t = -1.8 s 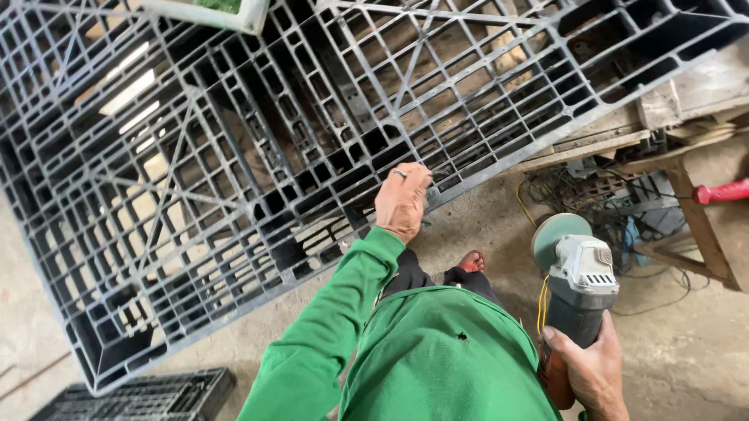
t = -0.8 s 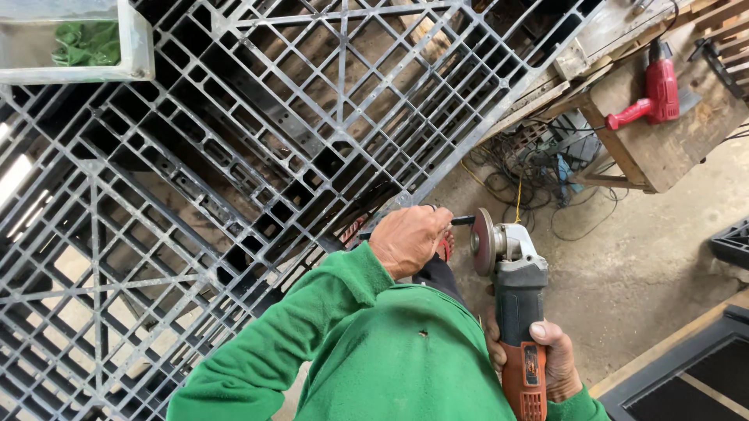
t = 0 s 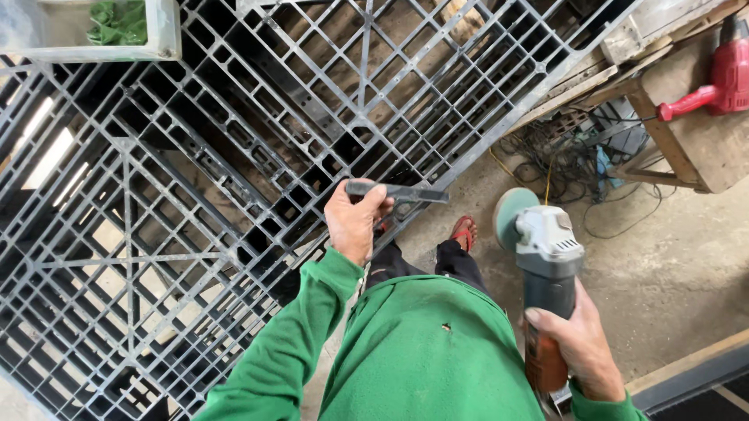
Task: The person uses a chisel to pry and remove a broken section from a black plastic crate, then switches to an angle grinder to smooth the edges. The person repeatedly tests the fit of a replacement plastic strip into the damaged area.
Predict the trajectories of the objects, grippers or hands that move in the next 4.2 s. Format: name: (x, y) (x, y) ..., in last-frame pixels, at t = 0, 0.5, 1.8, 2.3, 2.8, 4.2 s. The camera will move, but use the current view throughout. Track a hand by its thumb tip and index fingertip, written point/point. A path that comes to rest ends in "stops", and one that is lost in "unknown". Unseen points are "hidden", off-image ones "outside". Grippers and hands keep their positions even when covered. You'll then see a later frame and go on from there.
angle grinder with green disc: (547, 285) (496, 280) (449, 279) (465, 269) (457, 274) (469, 270)
black plastic strip: (397, 193) (393, 209) (401, 209) stops
left hand: (379, 186)/(373, 185) (373, 208)/(367, 210) (385, 216)/(387, 217) stops
right hand: (533, 314)/(538, 282) (468, 307)/(497, 272) (434, 308)/(475, 263) (436, 299)/(479, 262) (436, 301)/(476, 265) (444, 297)/(479, 269)

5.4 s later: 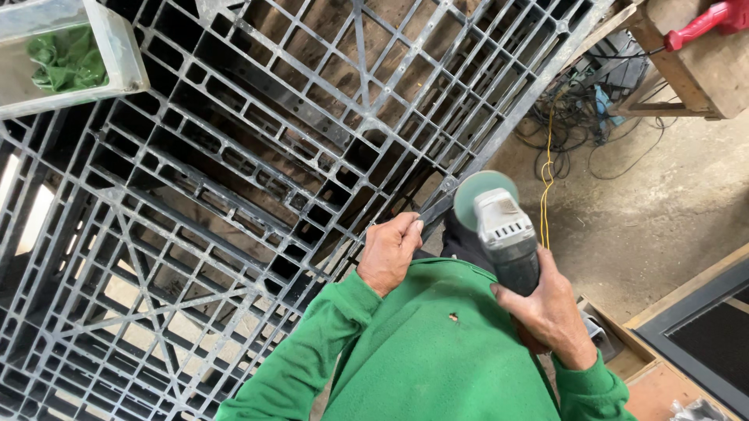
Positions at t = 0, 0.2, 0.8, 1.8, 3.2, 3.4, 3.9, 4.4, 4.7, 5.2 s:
angle grinder with green disc: (511, 255) (509, 260) (515, 254) (520, 261) (522, 275) (518, 285) (510, 276) (517, 267) (518, 262) (509, 269)
black plastic strip: (435, 210) (433, 215) (440, 215) (444, 218) (452, 215) (453, 215) (450, 205) (450, 206) (445, 208) (438, 215)
right hand: (498, 290)/(526, 246) (496, 291)/(525, 240) (497, 288)/(531, 244) (505, 292)/(537, 240) (506, 308)/(528, 265) (509, 314)/(529, 262) (506, 307)/(523, 255) (507, 306)/(526, 254) (507, 304)/(525, 256) (503, 303)/(517, 253)

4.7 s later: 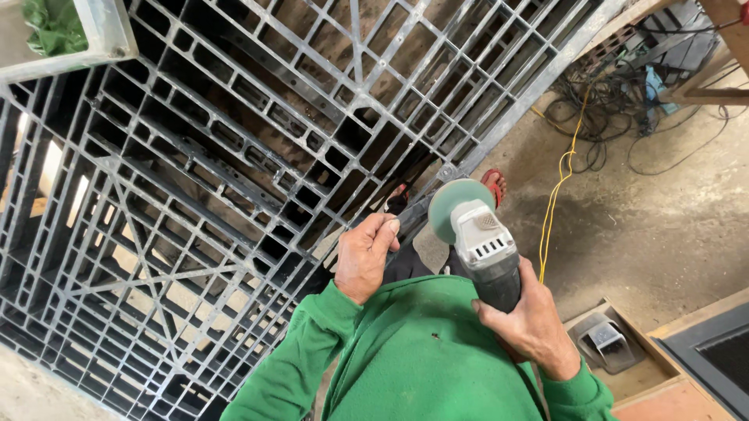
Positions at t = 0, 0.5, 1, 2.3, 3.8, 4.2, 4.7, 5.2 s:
angle grinder with green disc: (493, 267) (481, 275) (480, 279) (497, 265) (547, 259) (490, 257) (489, 255) (491, 262)
left hand: (394, 227)/(399, 230) (393, 227)/(397, 229) (394, 227)/(397, 228) (395, 229)/(398, 228) (390, 233)/(387, 212) (393, 225)/(393, 216) (396, 226)/(395, 223) (395, 226)/(394, 230)
right hand: (477, 311)/(502, 260) (471, 311)/(492, 258) (470, 315)/(488, 259) (484, 299)/(518, 246) (521, 293)/(549, 255) (475, 292)/(505, 239) (471, 290)/(506, 242) (474, 296)/(507, 245)

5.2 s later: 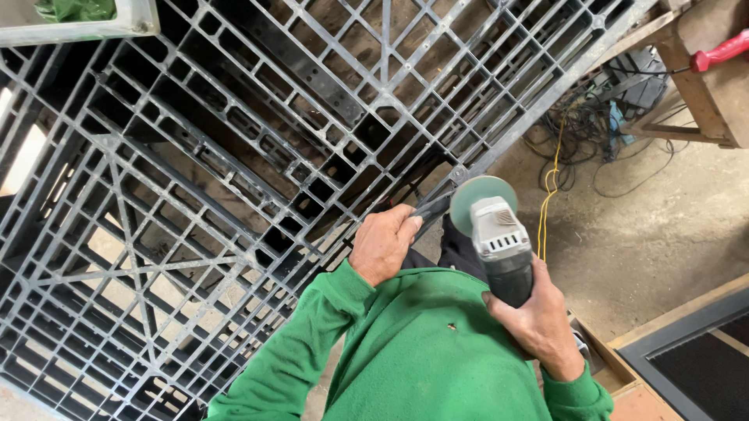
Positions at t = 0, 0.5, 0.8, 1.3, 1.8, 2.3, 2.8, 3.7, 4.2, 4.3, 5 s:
right hand: (488, 296)/(521, 250) (482, 298)/(512, 255) (490, 296)/(520, 263) (486, 303)/(512, 263) (484, 304)/(509, 264) (482, 302)/(515, 253) (486, 297)/(522, 251) (483, 300)/(518, 250) (489, 293)/(529, 247) stops

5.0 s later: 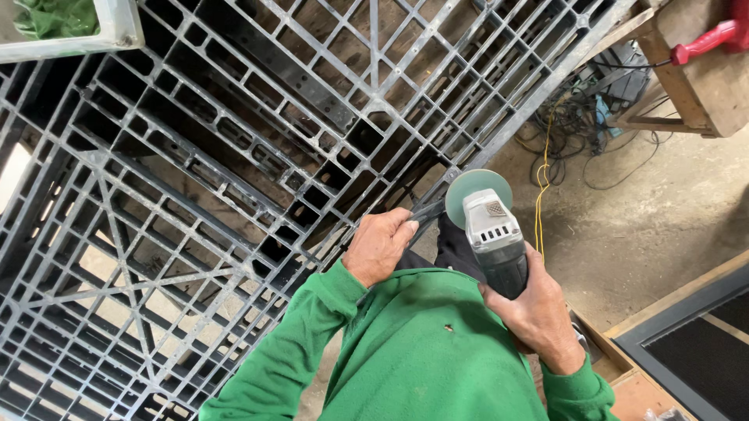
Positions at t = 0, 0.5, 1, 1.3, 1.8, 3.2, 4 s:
angle grinder with green disc: (501, 256) (531, 258) (506, 267) (502, 271) (498, 274) (503, 274) (521, 247)
right hand: (487, 286)/(525, 238) (506, 291)/(537, 260) (491, 302)/(515, 261) (488, 307)/(511, 260) (487, 305)/(508, 261) (491, 303)/(506, 259) (505, 282)/(532, 238)

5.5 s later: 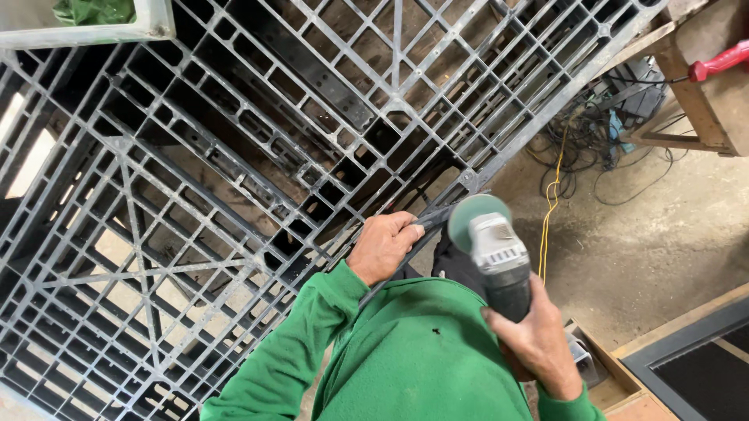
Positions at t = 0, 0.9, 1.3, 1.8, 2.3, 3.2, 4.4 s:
angle grinder with green disc: (504, 278) (537, 264) (576, 254) (679, 233) outside outside (722, 117)
black plastic strip: (433, 219) (433, 213) (415, 219) (581, 209) (688, 209) (738, 144) (741, 103)
left hand: (419, 228)/(415, 232) (410, 229)/(404, 223) (418, 265)/(423, 250) (581, 235)/(588, 228) (692, 228)/(714, 201) (743, 149)/(741, 137) (742, 111)/(748, 97)
right hand: (486, 310)/(513, 271) (518, 296)/(539, 250) (569, 285)/(573, 241) (670, 247)/(665, 225) outside/(744, 179) (739, 145)/(748, 147) (706, 111)/(721, 117)

